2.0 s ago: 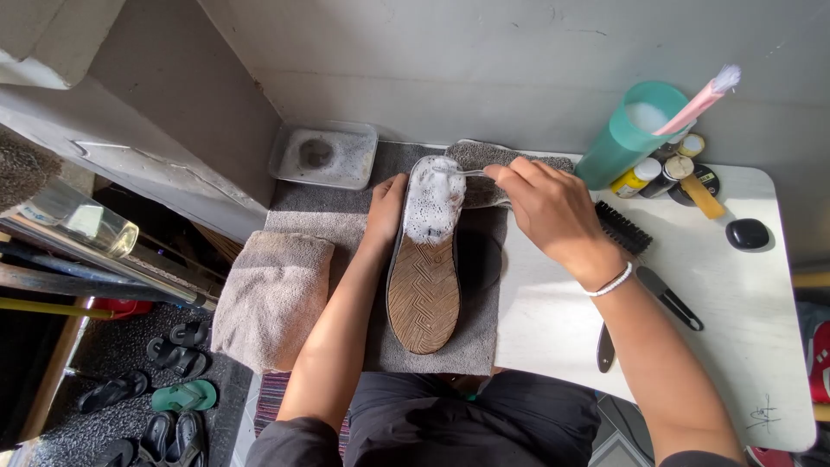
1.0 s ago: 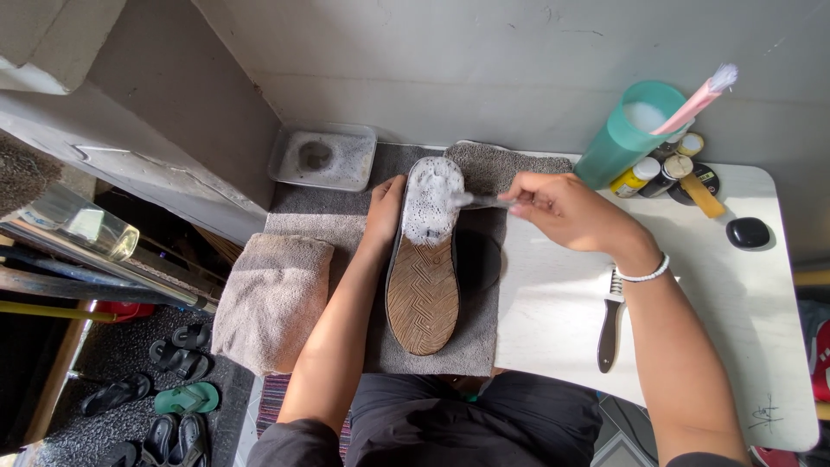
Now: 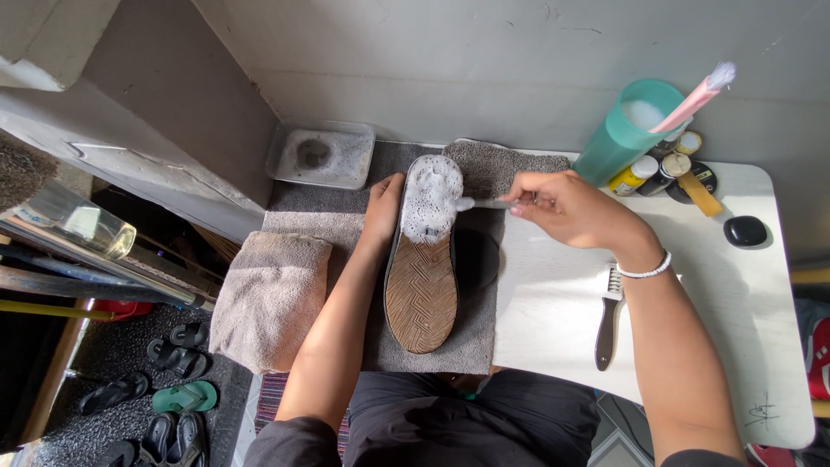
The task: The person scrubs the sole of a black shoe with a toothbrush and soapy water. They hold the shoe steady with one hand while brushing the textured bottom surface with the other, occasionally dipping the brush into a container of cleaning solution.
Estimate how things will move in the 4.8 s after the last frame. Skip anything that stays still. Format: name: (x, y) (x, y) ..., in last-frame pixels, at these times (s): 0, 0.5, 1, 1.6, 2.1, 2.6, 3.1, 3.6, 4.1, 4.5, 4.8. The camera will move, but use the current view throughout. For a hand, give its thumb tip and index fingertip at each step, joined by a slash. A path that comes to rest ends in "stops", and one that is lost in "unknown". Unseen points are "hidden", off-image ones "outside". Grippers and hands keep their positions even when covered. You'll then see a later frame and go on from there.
gray toothbrush with white bristles: (507, 204) (508, 192) (505, 204) (503, 205) (505, 205) (507, 190) (492, 212) (490, 225) (500, 213) stops
right hand: (522, 209)/(517, 213) (524, 198)/(518, 200) (521, 210)/(516, 213) (519, 210)/(515, 211) (521, 210)/(516, 213) (526, 202)/(521, 202) (511, 216)/(505, 217) (509, 227)/(502, 231) (514, 216)/(510, 221) stops

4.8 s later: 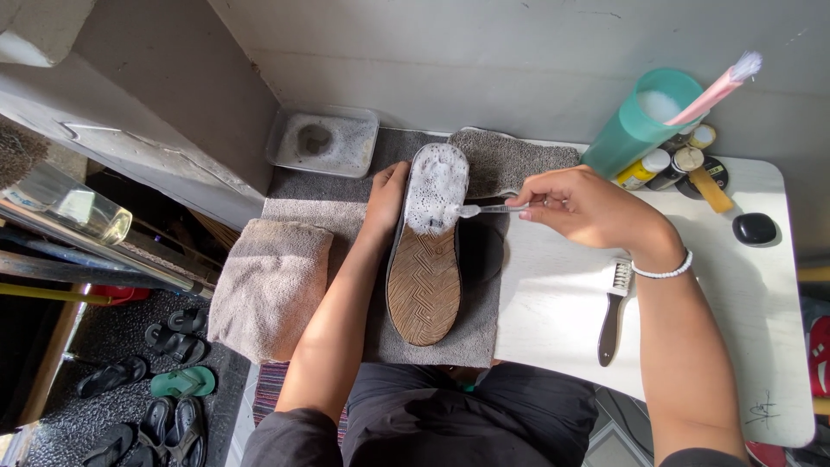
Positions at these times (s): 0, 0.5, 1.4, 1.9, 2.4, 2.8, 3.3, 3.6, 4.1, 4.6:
gray toothbrush with white bristles: (507, 209) (513, 194) (492, 171) (493, 184) (478, 247) (493, 256) (477, 251) (465, 262) (479, 270) (487, 288)
right hand: (525, 212)/(520, 217) (532, 200)/(526, 205) (518, 179)/(501, 172) (507, 196)/(490, 177) (497, 265)/(477, 251) (514, 270)/(497, 268) (493, 261)/(476, 249) (480, 269)/(466, 259) (490, 282)/(482, 278) (498, 300)/(490, 292)

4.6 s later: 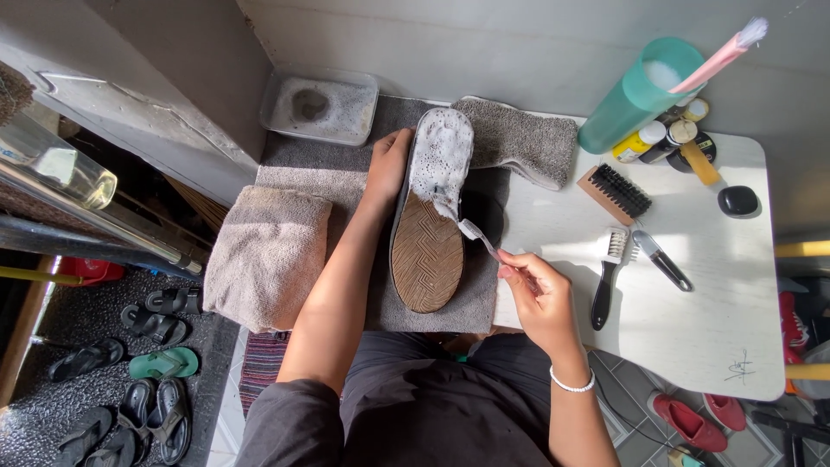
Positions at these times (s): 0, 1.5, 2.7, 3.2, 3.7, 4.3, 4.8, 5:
gray toothbrush with white bristles: (494, 253) (448, 235) (485, 114) (473, 139) (473, 141) (479, 127) (477, 161) (479, 175)
left hand: (413, 128)/(424, 141) (413, 129)/(425, 137) (408, 132)/(422, 133) (407, 132)/(420, 138) (408, 132)/(421, 139) (400, 135)/(408, 143) (403, 132)/(406, 144) (400, 134)/(411, 140)
right hand: (505, 265)/(497, 257) (476, 264)/(461, 257) (506, 125)/(490, 110) (488, 140)/(474, 132) (483, 139)/(468, 135) (490, 126)/(475, 126) (494, 160)/(493, 175) (498, 172)/(497, 187)

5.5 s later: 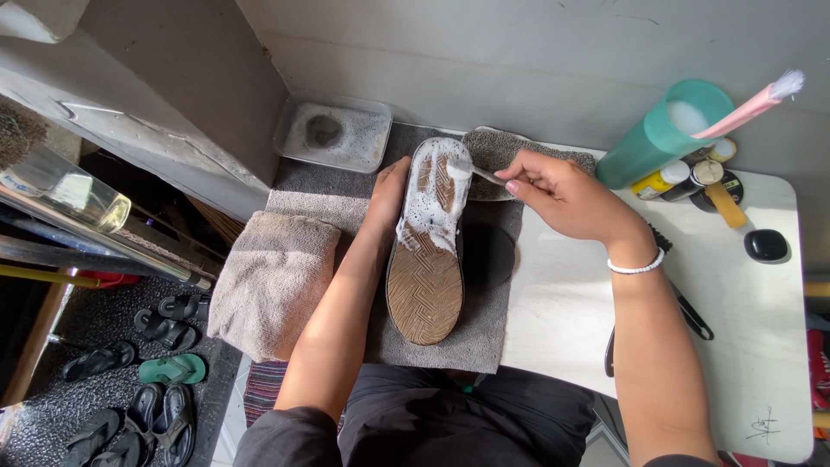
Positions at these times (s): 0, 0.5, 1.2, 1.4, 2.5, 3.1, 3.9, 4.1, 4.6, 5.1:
black shoe with brown textured sole: (428, 240) (427, 239) (436, 249) (439, 249) (439, 247) (450, 241) stops
gray toothbrush with white bristles: (495, 180) (488, 206) (415, 123) (406, 126) (503, 120) (503, 209) (501, 177) (501, 169) (494, 173) (484, 185)
left hand: (411, 161)/(419, 164) (409, 157)/(417, 163) (424, 155)/(444, 155) (439, 158)/(455, 159) (431, 161)/(442, 158) (416, 157)/(421, 151) (426, 157)/(432, 157) stops
right hand: (513, 183)/(507, 187) (507, 205)/(496, 212) (424, 124)/(412, 113) (415, 132)/(404, 123) (522, 139)/(507, 117) (514, 228)/(508, 210) (516, 185)/(503, 176) (519, 181)/(503, 173) (510, 179)/(496, 176) (503, 189)/(487, 187)

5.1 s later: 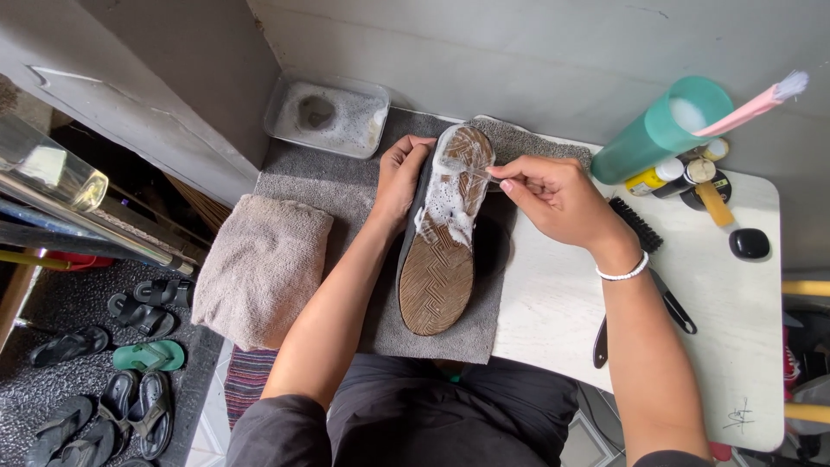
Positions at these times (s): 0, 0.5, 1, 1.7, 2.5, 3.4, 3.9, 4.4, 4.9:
black shoe with brown textured sole: (444, 230) (443, 230) (435, 229) (327, 249) (348, 256) (351, 257) (353, 256) (365, 257) (368, 257)
gray toothbrush with white bristles: (488, 175) (488, 194) (485, 212) (411, 152) (413, 164) (405, 149) (429, 146) (390, 163) (370, 165)
left hand: (429, 144)/(435, 144) (429, 146)/(435, 142) (424, 147)/(428, 150) (321, 141)/(338, 145) (308, 174)/(323, 180) (309, 177)/(324, 182) (314, 177)/(331, 175) (323, 172)/(325, 174) (321, 170)/(324, 174)
right hand: (506, 180)/(491, 178) (507, 196)/(493, 196) (509, 211)/(492, 218) (423, 161)/(406, 146) (441, 184)/(417, 168) (419, 161)/(406, 147) (446, 161)/(428, 144) (412, 169)/(392, 160) (395, 162)/(375, 164)

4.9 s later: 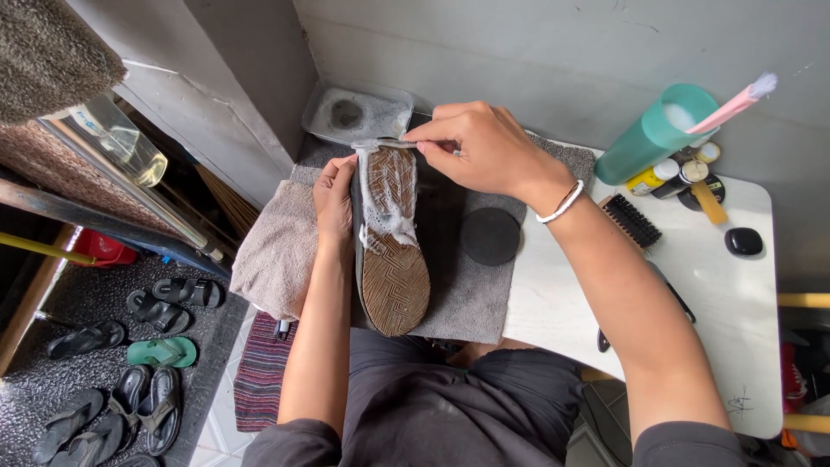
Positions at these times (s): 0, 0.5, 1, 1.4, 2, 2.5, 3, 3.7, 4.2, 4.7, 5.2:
black shoe with brown textured sole: (390, 239) (389, 235) (391, 235) (382, 237) (379, 239) (380, 238) (380, 238) (373, 239) (374, 236) (383, 236) (385, 237)
gray toothbrush with white bristles: (403, 144) (403, 176) (413, 204) (423, 186) (428, 138) (447, 145) (437, 159) (433, 186) (426, 226) (424, 250) (434, 226)
right hand: (425, 142)/(407, 144) (425, 172)/(408, 174) (431, 203)/(416, 199) (438, 183)/(420, 181) (446, 146)/(433, 135) (467, 150)/(450, 143) (448, 165)/(436, 156) (447, 194)/(434, 185) (440, 233)/(426, 225) (439, 262)/(426, 251) (450, 239)/(437, 234)

